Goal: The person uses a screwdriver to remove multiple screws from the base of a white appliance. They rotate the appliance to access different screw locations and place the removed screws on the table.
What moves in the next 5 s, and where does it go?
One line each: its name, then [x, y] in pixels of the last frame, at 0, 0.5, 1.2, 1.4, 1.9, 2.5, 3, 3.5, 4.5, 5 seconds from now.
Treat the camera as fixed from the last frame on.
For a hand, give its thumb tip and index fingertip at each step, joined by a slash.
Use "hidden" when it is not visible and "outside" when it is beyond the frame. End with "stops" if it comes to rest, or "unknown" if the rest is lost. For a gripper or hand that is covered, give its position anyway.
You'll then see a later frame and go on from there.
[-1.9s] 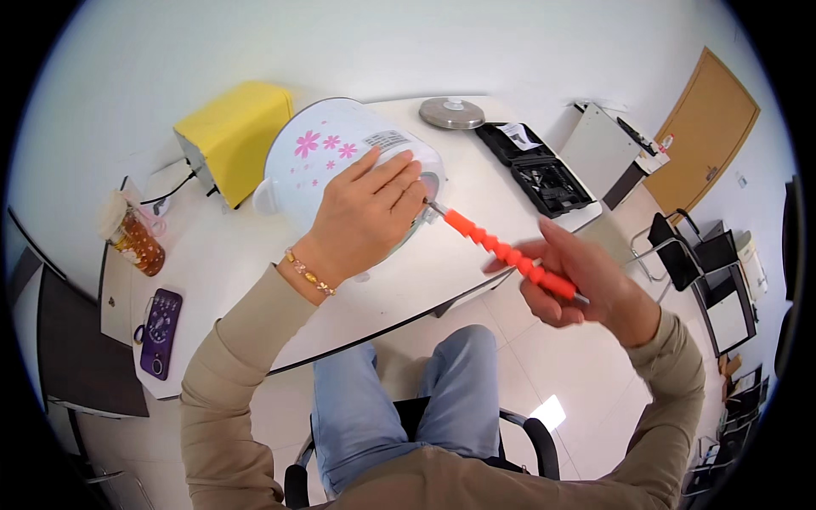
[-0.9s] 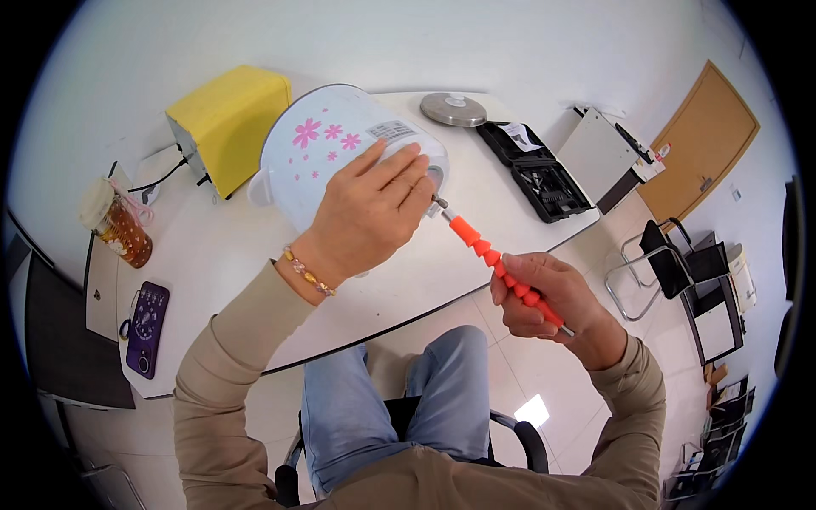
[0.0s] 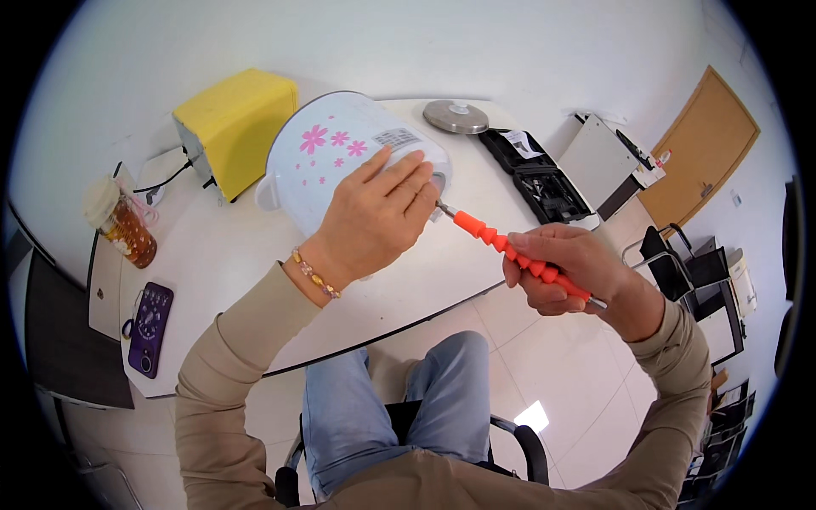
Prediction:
orange flexible screwdriver: [518, 252] [501, 252] [505, 239] [506, 234] [506, 242] [509, 237] [506, 244] [502, 239] [497, 231] [495, 236]
left hand: [421, 202]/[427, 188] [417, 198]/[422, 186] [422, 190]/[431, 176] [420, 189]/[431, 176] [420, 189]/[430, 178] [429, 191]/[424, 179] [423, 190]/[427, 175] stops
right hand: [517, 232]/[518, 283] [498, 227]/[489, 273] [478, 234]/[501, 253] [483, 227]/[500, 235] [476, 212]/[465, 242] [482, 233]/[498, 219] [492, 207]/[482, 244] [472, 237]/[491, 244] [528, 186]/[532, 205] [576, 262]/[561, 322]

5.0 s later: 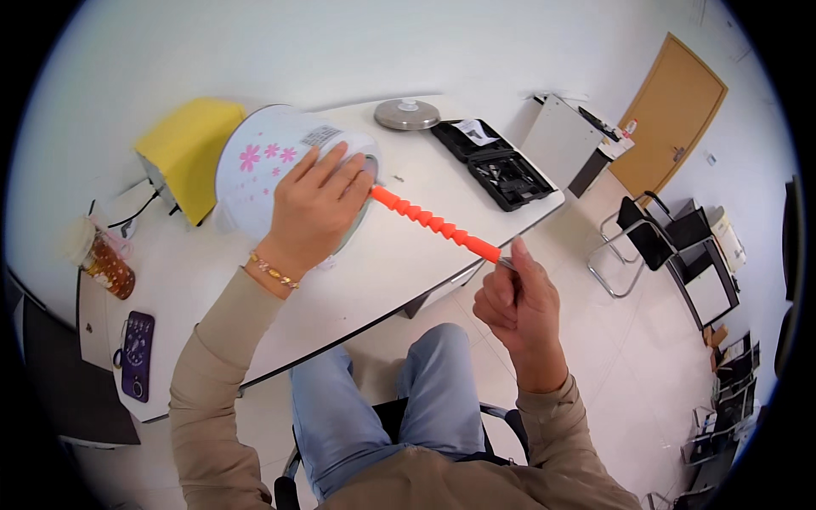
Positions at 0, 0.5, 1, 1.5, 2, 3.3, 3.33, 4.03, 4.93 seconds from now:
white rice cooker with pink flowers: [294, 182] [295, 182] [294, 180] [296, 178] [298, 178] [288, 174] [287, 174] [293, 173] [308, 172]
orange flexible screwdriver: [435, 223] [436, 217] [437, 219] [431, 220] [423, 224] [440, 216] [439, 214] [419, 203] [437, 187]
left hand: [357, 187]/[361, 175] [359, 185]/[364, 173] [353, 182]/[359, 170] [345, 183]/[353, 172] [345, 184]/[351, 169] [366, 183]/[359, 172] [366, 182]/[361, 170] [294, 123]/[274, 91] [284, 115]/[262, 136]
right hand: [523, 238]/[517, 301] [524, 236]/[504, 285] [516, 237]/[494, 279] [505, 244]/[493, 274] [484, 254]/[493, 271] [386, 176]/[371, 208] [385, 175]/[370, 207] [364, 173]/[375, 192] [387, 173]/[416, 179]

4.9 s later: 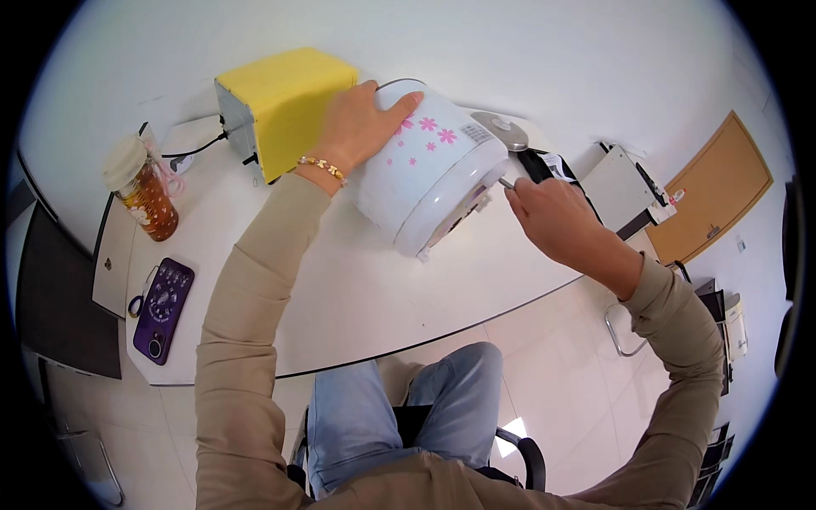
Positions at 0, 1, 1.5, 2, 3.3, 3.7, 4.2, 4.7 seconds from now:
orange flexible screwdriver: [551, 223] [540, 247] [551, 232] [542, 256] [544, 253] [559, 262] [577, 232] [564, 233]
left hand: [419, 100]/[378, 112] [404, 108]/[360, 122] [408, 108]/[362, 123] [403, 111]/[357, 125] [405, 112]/[360, 123] [411, 116]/[370, 126] [413, 118]/[368, 136] [407, 116]/[365, 133]
right hand: [510, 195]/[532, 209] [497, 188]/[518, 225] [503, 191]/[522, 207] [516, 203]/[497, 231] [517, 194]/[493, 235] [521, 199]/[536, 235] [521, 199]/[544, 215] [515, 201]/[523, 216]

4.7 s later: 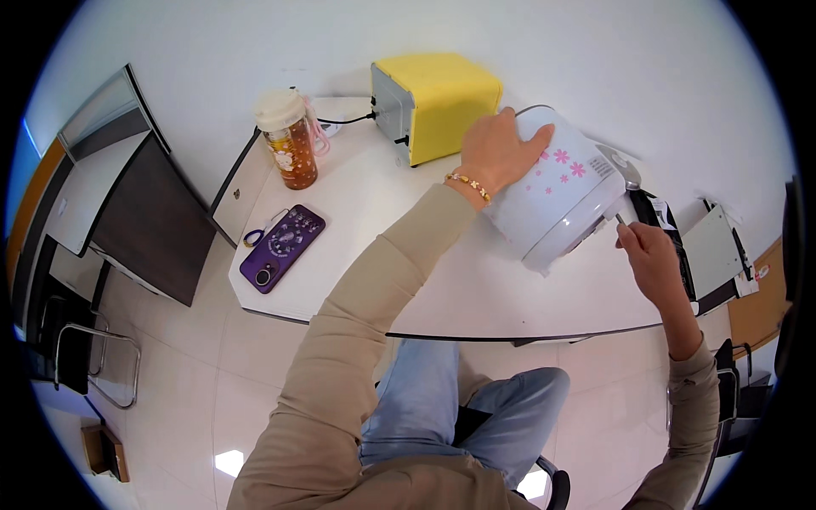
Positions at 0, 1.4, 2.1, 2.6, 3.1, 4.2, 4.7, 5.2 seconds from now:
white rice cooker with pink flowers: [552, 187] [554, 189] [533, 191] [555, 195] [563, 195] [541, 191] [554, 192] [561, 192]
orange flexible screwdriver: [658, 265] [661, 266] [626, 312] [599, 312] [598, 305] [601, 310] [573, 324] [590, 307]
left hand: [547, 133]/[509, 140] [550, 136]/[511, 137] [519, 128]/[490, 137] [532, 151]/[506, 105] [570, 217]/[584, 176] [539, 205]/[540, 166] [548, 213]/[569, 181] [564, 215]/[590, 190]
right hand: [624, 227]/[628, 243] [628, 227]/[642, 251] [604, 253]/[609, 286] [610, 267]/[603, 283] [610, 264]/[596, 284] [616, 280]/[599, 289] [581, 264]/[564, 288] [593, 238]/[584, 256]

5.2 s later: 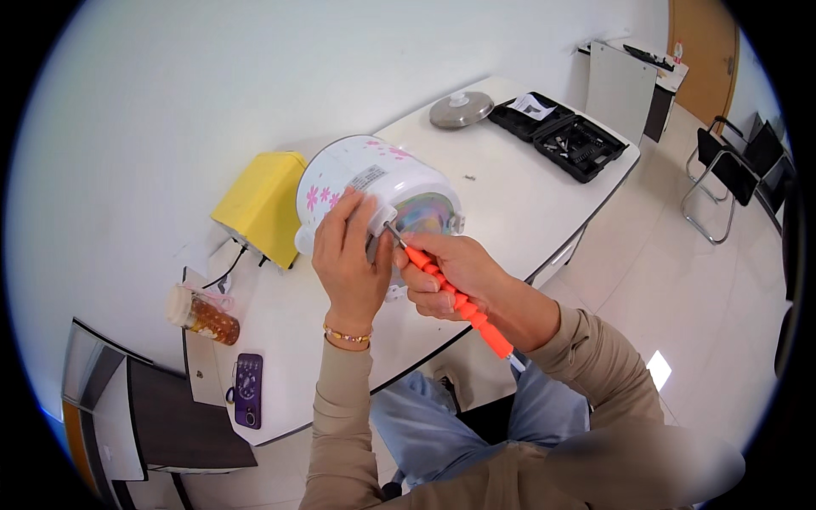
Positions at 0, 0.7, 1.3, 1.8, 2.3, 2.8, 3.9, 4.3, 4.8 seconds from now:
white rice cooker with pink flowers: [376, 210] [385, 206] [381, 207] [384, 205] [384, 205] [383, 205] [376, 205] [364, 198] [381, 202]
orange flexible screwdriver: [454, 295] [471, 281] [469, 275] [469, 276] [472, 271] [470, 273] [467, 271] [484, 249] [481, 243]
left hand: [382, 233]/[375, 201] [399, 216]/[405, 206] [396, 215]/[400, 208] [399, 219]/[406, 206] [401, 219]/[402, 211] [401, 219]/[403, 212] [408, 218]/[397, 214] [396, 216]/[386, 189] [314, 183]/[315, 200]
right hand: [411, 234]/[406, 263] [535, 257]/[506, 288] [531, 329]/[543, 345] [523, 334]/[539, 344] [530, 328]/[543, 343] [528, 328]/[538, 340] [435, 220]/[414, 258] [436, 209]/[425, 244] [429, 201]/[427, 237]

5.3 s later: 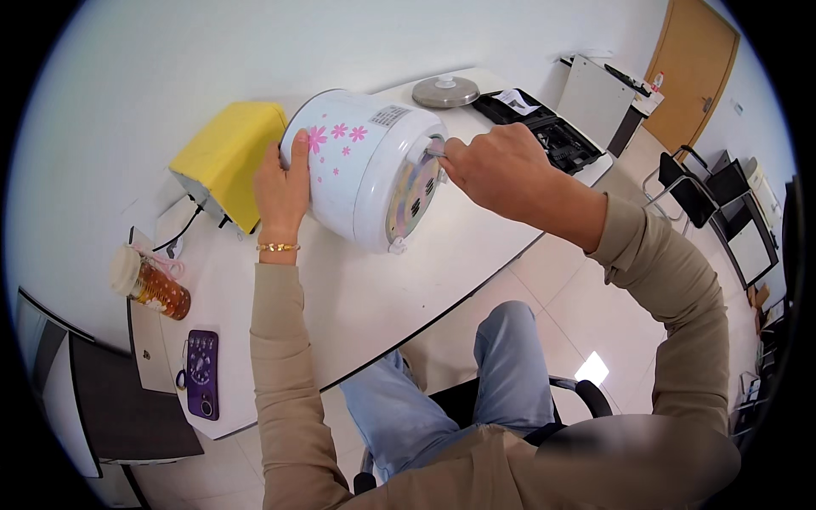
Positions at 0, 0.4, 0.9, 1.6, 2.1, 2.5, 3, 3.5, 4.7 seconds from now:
orange flexible screwdriver: [504, 182] [508, 202] [508, 180] [451, 255] [445, 260] [454, 255] [456, 245] [464, 234] [486, 228]
left hand: [305, 133]/[290, 160] [310, 134]/[292, 161] [311, 133]/[293, 165] [308, 130]/[291, 165] [306, 128]/[290, 165] [313, 129]/[291, 161] [328, 129]/[297, 165] [335, 126]/[301, 162] [294, 136]/[290, 161]
right hand: [443, 169]/[472, 173] [449, 153]/[451, 195] [448, 160]/[474, 163] [403, 259]/[420, 241] [409, 260]/[418, 250] [417, 259]/[420, 248] [429, 243]/[434, 235] [435, 237]/[439, 228] [457, 188]/[457, 200]

